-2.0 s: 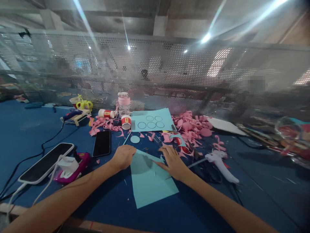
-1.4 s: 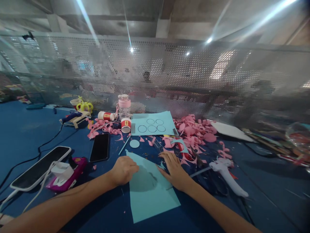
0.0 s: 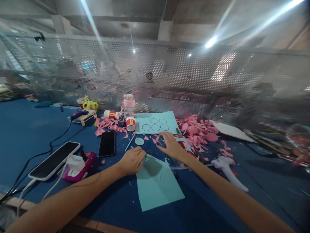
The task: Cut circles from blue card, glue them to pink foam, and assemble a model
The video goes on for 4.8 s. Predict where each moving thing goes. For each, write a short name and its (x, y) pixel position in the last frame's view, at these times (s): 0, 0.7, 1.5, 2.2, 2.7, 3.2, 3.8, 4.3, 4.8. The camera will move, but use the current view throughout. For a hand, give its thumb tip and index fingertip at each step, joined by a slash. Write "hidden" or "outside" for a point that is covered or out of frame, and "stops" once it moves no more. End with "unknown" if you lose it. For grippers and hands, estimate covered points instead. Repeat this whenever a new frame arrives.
blue card with drawn circles: (156, 124) (157, 122) (158, 120) (162, 122) (161, 123) (162, 124) (163, 124) (164, 125) (156, 124)
plain full blue card sheet: hidden hidden hidden hidden (151, 111) (148, 115) (151, 115) (148, 109) (148, 101)
left hand: (142, 157)/(145, 158) (142, 158)/(147, 158) (139, 151)/(144, 147) (151, 111)/(151, 116) (144, 119)/(143, 117) (136, 114)/(137, 111) (139, 116)/(138, 115) (132, 104)/(133, 99) (118, 91)/(119, 91)
right hand: (158, 144)/(158, 136) (162, 130)/(158, 126) (161, 128)/(160, 128) (162, 133)/(160, 130) (156, 136)/(158, 127) (159, 132)/(166, 127) (160, 133)/(166, 127) (164, 130)/(166, 127) (168, 115)/(167, 112)

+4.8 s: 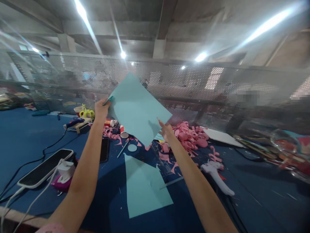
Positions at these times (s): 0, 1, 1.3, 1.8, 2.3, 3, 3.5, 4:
plain full blue card sheet: (139, 109) (145, 140) (144, 151) (133, 147) (137, 173) (139, 175) stops
left hand: (111, 100)/(113, 99) (135, 173)/(145, 162) (123, 172)/(133, 168) (115, 140)/(114, 131) (125, 159)/(125, 150) (126, 158)/(126, 153) stops
right hand: (158, 121)/(157, 118) (156, 141)/(154, 135) (159, 148)/(152, 144) (154, 176)/(154, 158) (159, 153)/(153, 155) (159, 157)/(157, 158) (159, 156)/(160, 160) (160, 156)/(159, 154)

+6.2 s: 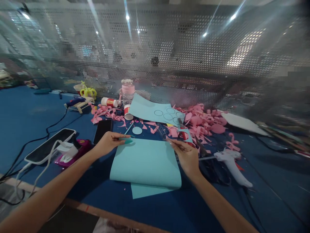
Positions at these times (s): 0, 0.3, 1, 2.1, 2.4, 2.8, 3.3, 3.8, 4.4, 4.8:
plain full blue card sheet: (146, 163) (147, 163) (142, 146) (136, 161) stops
left hand: (128, 142)/(130, 137) (128, 142)/(130, 138) (124, 128)/(125, 125) (109, 178)/(119, 178) (109, 184)/(120, 176) (114, 176)/(125, 173) (117, 176)/(132, 164) (128, 164)/(135, 149) (128, 163)/(134, 148) (127, 164)/(133, 145)
right hand: (171, 142)/(169, 139) (170, 142)/(169, 139) (166, 128)/(168, 129) (162, 168)/(161, 173) (163, 173)/(164, 179) (154, 168)/(160, 174) (155, 173)/(143, 164) (139, 161)/(134, 149) (131, 163)/(133, 142) (134, 157)/(138, 139)

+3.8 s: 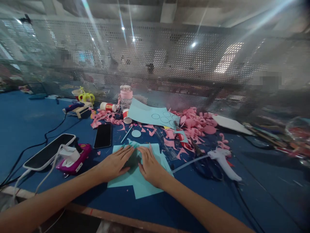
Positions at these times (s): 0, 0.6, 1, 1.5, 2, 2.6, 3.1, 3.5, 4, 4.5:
blue card sheet with a cut edge: (149, 188) (149, 188) (149, 188) (149, 188) (149, 188) (149, 188) (149, 188) (153, 204) (141, 182) (165, 178)
plain full blue card sheet: (137, 164) (134, 160) (132, 157) (133, 161) (135, 170) (146, 156) (148, 180) (144, 168) (144, 147) (147, 160)
left hand: (129, 166)/(135, 151) (129, 165)/(134, 150) (128, 166)/(133, 147) (121, 169)/(120, 146) (132, 154)/(128, 138) (136, 147)/(131, 139) (137, 154)/(132, 153) (133, 149)/(128, 148) (130, 135)/(128, 133) (134, 143)/(132, 138)
right hand: (139, 162)/(135, 151) (132, 165)/(133, 145) (135, 159)/(137, 142) (138, 160)/(150, 140) (149, 155)/(156, 141) (167, 148)/(165, 144) (161, 153)/(160, 148) (163, 178)/(165, 158) (149, 167)/(158, 147) unknown

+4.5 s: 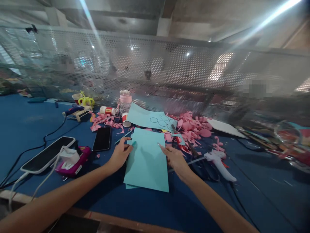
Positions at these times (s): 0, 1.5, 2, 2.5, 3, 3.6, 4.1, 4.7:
plain full blue card sheet: (147, 159) (148, 176) (144, 170) (144, 180) stops
clear plastic ruler: hidden hidden (160, 140) (160, 140) (167, 135) (155, 145) (148, 137) (154, 157)
left hand: (134, 145)/(131, 140) (140, 159)/(140, 146) (138, 170)/(139, 154) (140, 159)/(142, 148) (141, 162)/(143, 148) (143, 182)/(146, 159) unknown

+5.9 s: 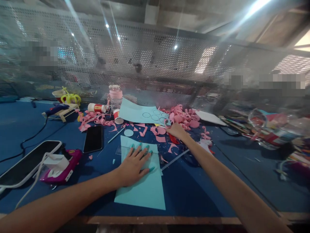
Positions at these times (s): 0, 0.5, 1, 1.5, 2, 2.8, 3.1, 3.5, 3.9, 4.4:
clear plastic ruler: (136, 151) (136, 151) (136, 152) (139, 147) (141, 146) stops
red craft knife: (170, 128) (173, 127) (168, 132) (163, 138) (164, 140) (165, 142) stops
left hand: (149, 170)/(152, 154) (149, 170)/(151, 153) (150, 180)/(150, 156) (152, 169)/(149, 149) (150, 170)/(147, 149) stops
right hand: (166, 129)/(172, 124) (164, 122)/(165, 123) unknown

